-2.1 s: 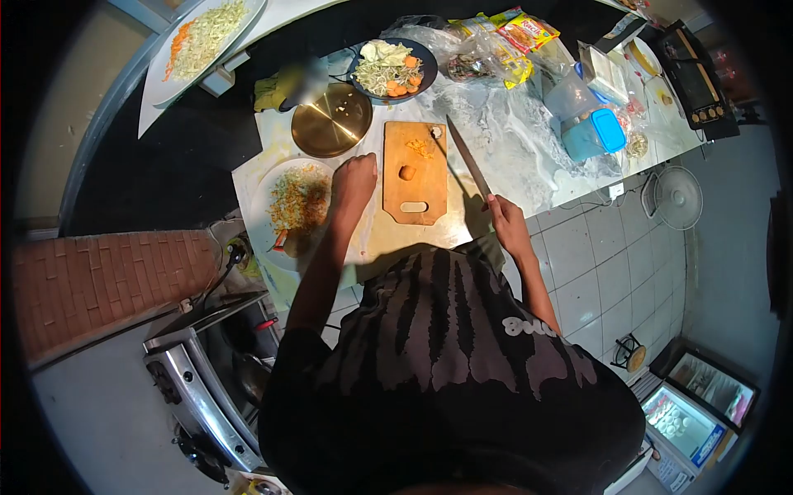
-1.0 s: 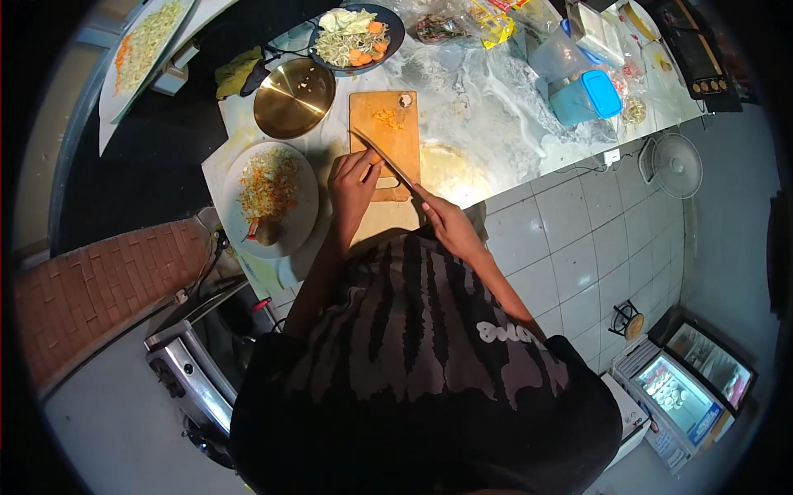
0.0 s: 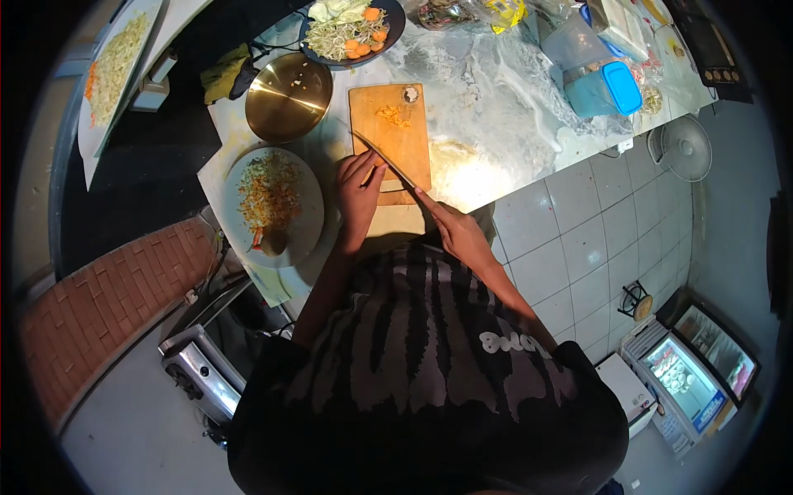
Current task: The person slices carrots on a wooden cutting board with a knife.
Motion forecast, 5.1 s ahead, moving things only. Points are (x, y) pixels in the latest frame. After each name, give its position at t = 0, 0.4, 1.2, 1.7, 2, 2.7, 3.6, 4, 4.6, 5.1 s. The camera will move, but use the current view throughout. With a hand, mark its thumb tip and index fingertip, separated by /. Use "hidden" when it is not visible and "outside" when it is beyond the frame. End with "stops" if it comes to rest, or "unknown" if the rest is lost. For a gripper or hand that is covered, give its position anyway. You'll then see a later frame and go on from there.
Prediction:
kitchen knife: (389, 163) (386, 165) (382, 159) (384, 159) (383, 158) (380, 155) (383, 157) (424, 123) (443, 140) (428, 169)
thick carrot chunk: (377, 166) (377, 165) (378, 164) (380, 163) (380, 162) (379, 162) (365, 154) (363, 137) (369, 125) (367, 120)
left hand: (382, 163)/(376, 150) (382, 164)/(374, 151) (380, 164)/(375, 149) (381, 163)/(377, 148) (382, 162)/(376, 147) (380, 161)/(375, 147) (365, 154)/(356, 140) (369, 138)/(366, 123) (377, 142)/(379, 125) (390, 156)/(381, 148)
right hand: (435, 215)/(419, 183) (433, 217)/(417, 184) (429, 215)/(414, 181) (430, 218)/(413, 179) (427, 215)/(413, 174) (424, 209)/(410, 170) (426, 201)/(411, 172) (445, 168)/(440, 139) (466, 179)/(460, 151) (468, 209)/(459, 182)

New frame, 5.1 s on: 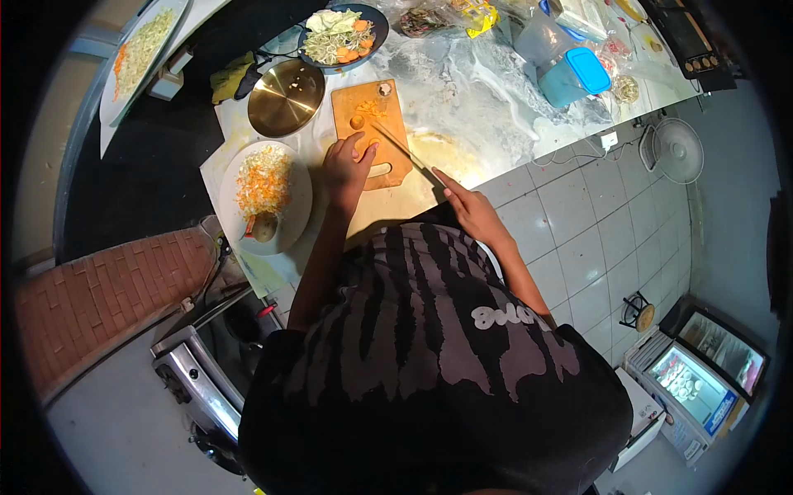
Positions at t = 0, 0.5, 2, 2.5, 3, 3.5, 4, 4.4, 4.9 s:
kitchen knife: (406, 152) (400, 161) (387, 152) (386, 149) (384, 152) (381, 153) (383, 150) (379, 151) (376, 148)
right hand: (446, 188)/(436, 165) (440, 201)/(426, 170) (428, 194)/(412, 161) (429, 191)/(412, 157) (426, 194)/(409, 159) (426, 195)/(409, 161) (424, 191)/(407, 157) stops

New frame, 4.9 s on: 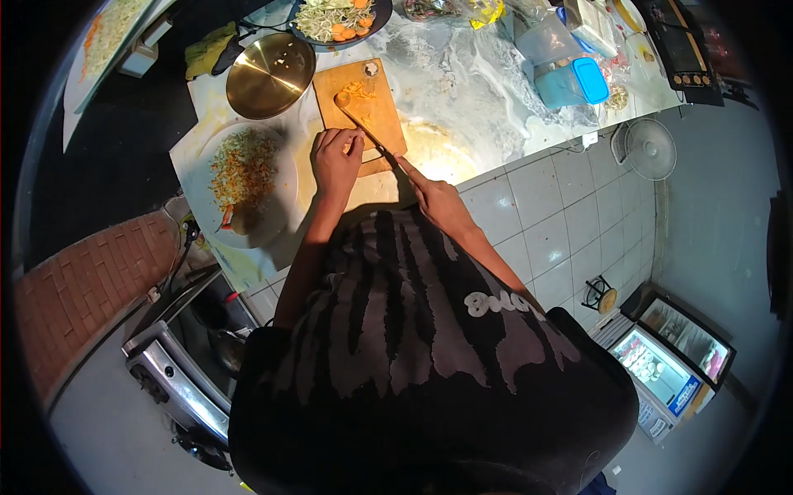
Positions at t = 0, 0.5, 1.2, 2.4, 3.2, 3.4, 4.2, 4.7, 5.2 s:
kitchen knife: (372, 137) (374, 141) (373, 141) (374, 139) (394, 121) (404, 116) (412, 127) (405, 143) (375, 144)
thick carrot chunk: (342, 99) (342, 99) (342, 99) (342, 99) (342, 99) (342, 99) (343, 100) (349, 129) (347, 136)
left hand: (360, 133)/(358, 131) (360, 133)/(357, 132) (361, 130)/(356, 129) (360, 130)/(355, 131) (369, 118)/(353, 124) (376, 107)/(361, 110) (349, 105)/(340, 85) (353, 123)/(346, 113) (355, 134)/(348, 121)
right hand: (415, 184)/(402, 150) (415, 185)/(401, 152) (414, 181)/(401, 148) (418, 183)/(400, 149) (438, 162)/(424, 133) (447, 154)/(438, 128) (447, 161)/(438, 151) (436, 180)/(427, 157) (412, 190)/(405, 158)

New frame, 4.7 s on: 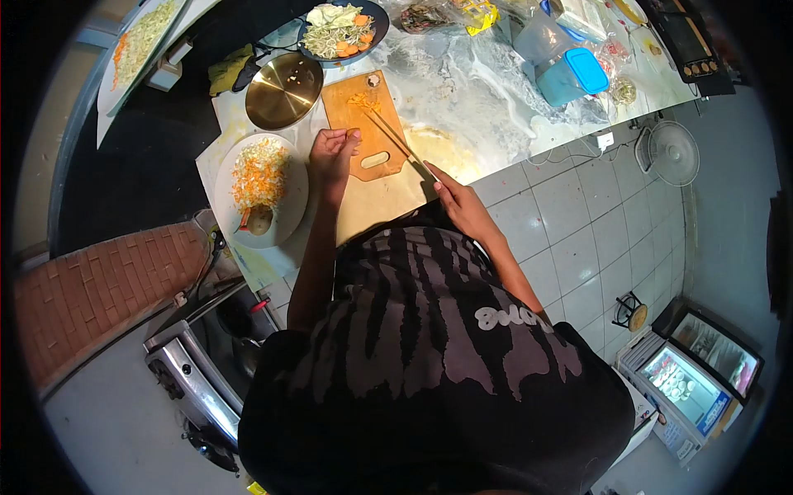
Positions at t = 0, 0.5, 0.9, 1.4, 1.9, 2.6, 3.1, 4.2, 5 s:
kitchen knife: (404, 145) (373, 146) (369, 148) (363, 141) (365, 144) (356, 130) (355, 126) (380, 112) (396, 115)
thick carrot chunk: (351, 135) (351, 143) (353, 148) (357, 141) (358, 140) (357, 140) (360, 141) (347, 111) (343, 112)
left hand: (356, 130)/(350, 121) (360, 141)/(353, 130) (359, 147)/(357, 135) (361, 147)/(358, 137) (357, 146)/(354, 135) (360, 145)/(357, 134) (360, 145)/(357, 132) (354, 110)/(352, 102) (355, 112)/(354, 92)
right hand: (435, 179)/(427, 159) (411, 190)/(402, 158) (409, 197)/(395, 164) (408, 197)/(395, 163) (405, 201)/(393, 163) (400, 180)/(385, 149) (392, 166)/(380, 138) (411, 150)/(409, 122) (428, 150)/(425, 124)

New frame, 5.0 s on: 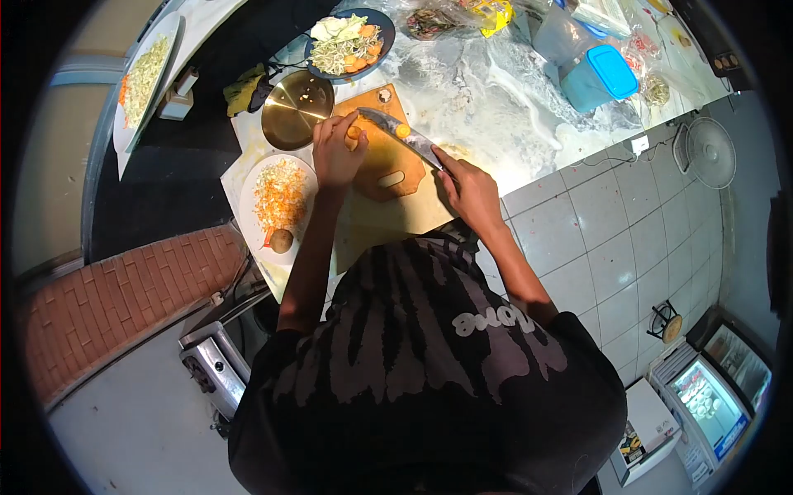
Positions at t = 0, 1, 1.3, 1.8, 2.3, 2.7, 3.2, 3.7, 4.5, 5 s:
kitchen knife: (405, 135) (413, 146) (419, 164) (409, 161) (407, 163) (399, 161) (394, 159) (398, 161) (399, 148) (405, 177)
thin carrot slice: (403, 130) (380, 142) (379, 139) (382, 145) (383, 146) (382, 144) (382, 146) (382, 148) (380, 152) (381, 157)
left hand: (365, 132)/(362, 111) (382, 144)/(377, 132) (385, 143)/(372, 130) (389, 147)/(378, 132) (387, 148)/(378, 137) (385, 146)/(377, 138) (386, 146)/(378, 140) (385, 146)/(375, 139) (388, 150)/(380, 140) (382, 156)/(376, 151)
right hand: (442, 170)/(436, 143) (459, 192)/(450, 170) (464, 204)/(449, 173) (463, 201)/(442, 170) (459, 209)/(435, 171) (446, 199)/(420, 164) (440, 204)/(418, 167) (437, 201)/(423, 167) (441, 193)/(430, 163) (444, 220)/(428, 184)

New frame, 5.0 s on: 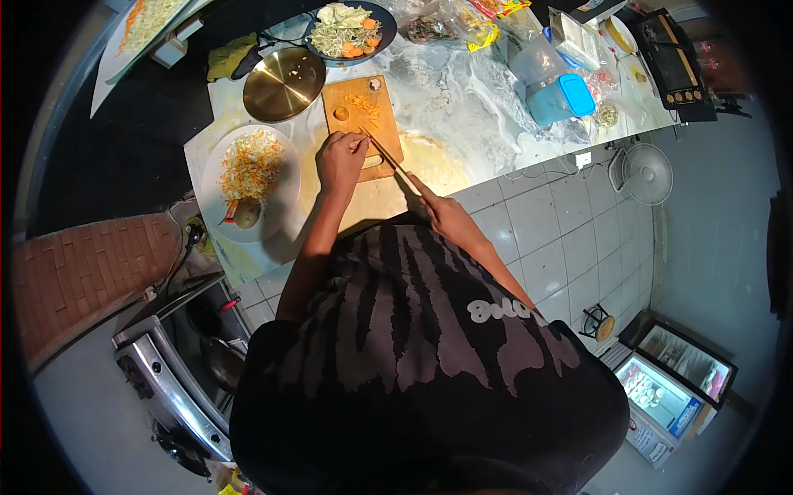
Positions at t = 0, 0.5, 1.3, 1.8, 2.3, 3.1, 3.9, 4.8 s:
kitchen knife: (390, 158) (393, 163) (387, 156) (386, 152) (382, 148) stops

